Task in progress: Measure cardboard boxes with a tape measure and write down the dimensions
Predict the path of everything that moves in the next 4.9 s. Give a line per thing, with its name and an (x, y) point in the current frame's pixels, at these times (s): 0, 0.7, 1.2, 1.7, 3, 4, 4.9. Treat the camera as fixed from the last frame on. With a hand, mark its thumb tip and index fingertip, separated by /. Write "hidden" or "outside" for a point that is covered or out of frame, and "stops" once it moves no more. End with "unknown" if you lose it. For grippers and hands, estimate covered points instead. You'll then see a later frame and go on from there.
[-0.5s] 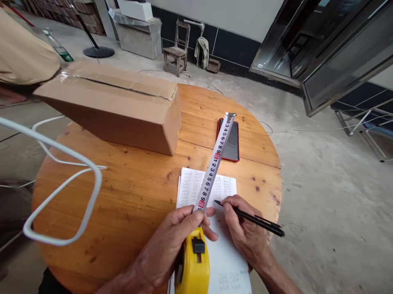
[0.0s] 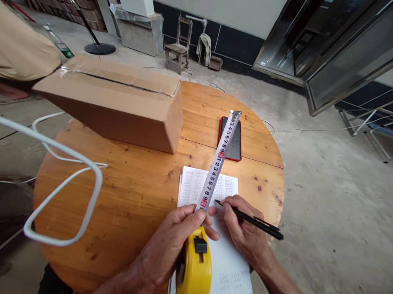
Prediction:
black pen: (251, 220) (254, 218) (253, 219) (259, 218) (256, 218) (258, 218) (260, 216)
left hand: (207, 210)/(212, 230) (206, 210)/(209, 227) (206, 210)/(209, 228) (205, 208)/(212, 223) (206, 210)/(211, 226) (208, 211)/(214, 230) (208, 210)/(217, 224)
right hand: (228, 205)/(223, 208) (230, 205)/(224, 208) (230, 205)/(224, 208) (234, 205)/(228, 208) (232, 205)/(226, 209) (233, 205)/(228, 208) (235, 204)/(231, 208)

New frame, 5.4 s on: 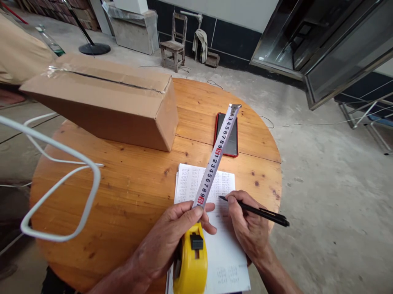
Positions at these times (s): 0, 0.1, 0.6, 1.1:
black pen: (255, 210) (255, 211) (270, 211) (255, 207)
right hand: (231, 199)/(226, 203) (231, 199)/(226, 203) (244, 197)/(238, 199) (238, 192)/(233, 185)

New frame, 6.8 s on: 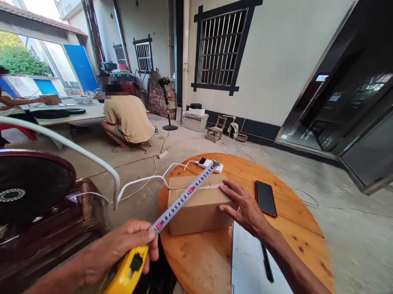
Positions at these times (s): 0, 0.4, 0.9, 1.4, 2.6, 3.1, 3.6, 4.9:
yellow tape measure: (130, 268) (178, 265) (192, 264) (208, 263) hidden hidden hidden (272, 288)
black pen: (266, 260) (266, 260) (266, 260) (266, 260) (266, 260) (266, 260) (266, 260) (332, 263)
taped brown cardboard box: (198, 204) (197, 189) (198, 185) (198, 183) (193, 192) (208, 176) (206, 170) (206, 170)
left hand: (144, 231)/(151, 231) (186, 235)/(187, 248) (194, 235)/(196, 246) (205, 232)/(207, 241) unknown
right hand: (221, 205)/(220, 186) (213, 177)/(215, 172) (216, 170)/(214, 171) (215, 167)/(217, 173) (211, 208)/(204, 188) (220, 184)/(215, 168) (277, 253)/(265, 249) (299, 259)/(295, 258)

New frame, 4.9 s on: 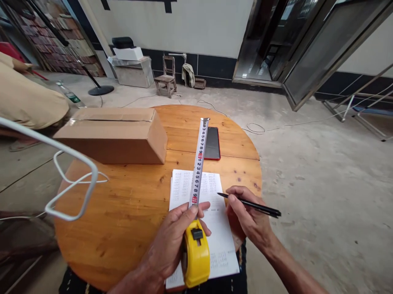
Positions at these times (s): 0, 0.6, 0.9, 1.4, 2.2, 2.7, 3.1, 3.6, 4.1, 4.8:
yellow tape measure: (196, 245) (189, 234) (193, 237) (193, 234) stops
black pen: (250, 204) (237, 201) (239, 201) (232, 197) (228, 197) (232, 196) (230, 197) (228, 198) (228, 198) (233, 196)
left hand: (198, 205)/(205, 214) (194, 198)/(198, 212) (196, 200)/(199, 212) (199, 199)/(205, 214) stops
right hand: (230, 197)/(227, 197) (220, 196)/(218, 197) (221, 195)/(218, 196) (216, 194)/(214, 198) (214, 194)/(212, 198) (217, 192)/(215, 197) (216, 193)/(213, 197) (214, 193)/(212, 198) (215, 193)/(212, 198) (218, 192)/(216, 196)

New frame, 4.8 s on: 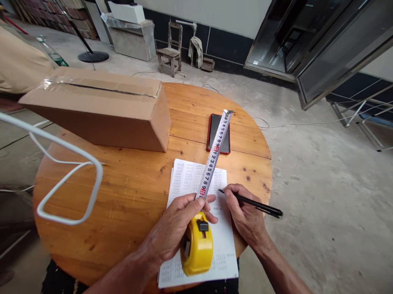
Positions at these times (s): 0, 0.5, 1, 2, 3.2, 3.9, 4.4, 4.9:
right hand: (228, 192)/(224, 195) (226, 192)/(222, 195) (225, 193)/(221, 196) (227, 193)/(223, 197) (232, 192)/(228, 195) (230, 191)/(226, 195) (230, 192)/(226, 197) (232, 188)/(229, 184)

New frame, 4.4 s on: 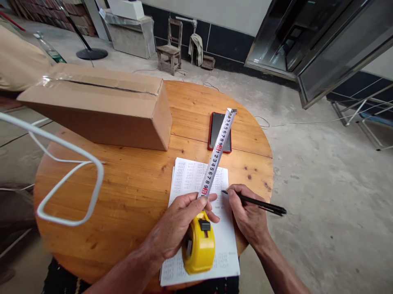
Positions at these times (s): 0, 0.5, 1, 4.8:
yellow tape measure: (200, 235) (200, 236) (155, 277) hidden
black pen: (255, 202) (257, 201) (247, 212) (183, 219)
taped brown cardboard box: (104, 106) (104, 106) (104, 106) (90, 184)
left hand: (209, 195)/(215, 214) (208, 195)/(214, 212) (173, 217)/(185, 223) unknown
right hand: (232, 191)/(228, 196) (234, 187)/(231, 183) (228, 191)/(224, 185) (109, 158)/(143, 122)

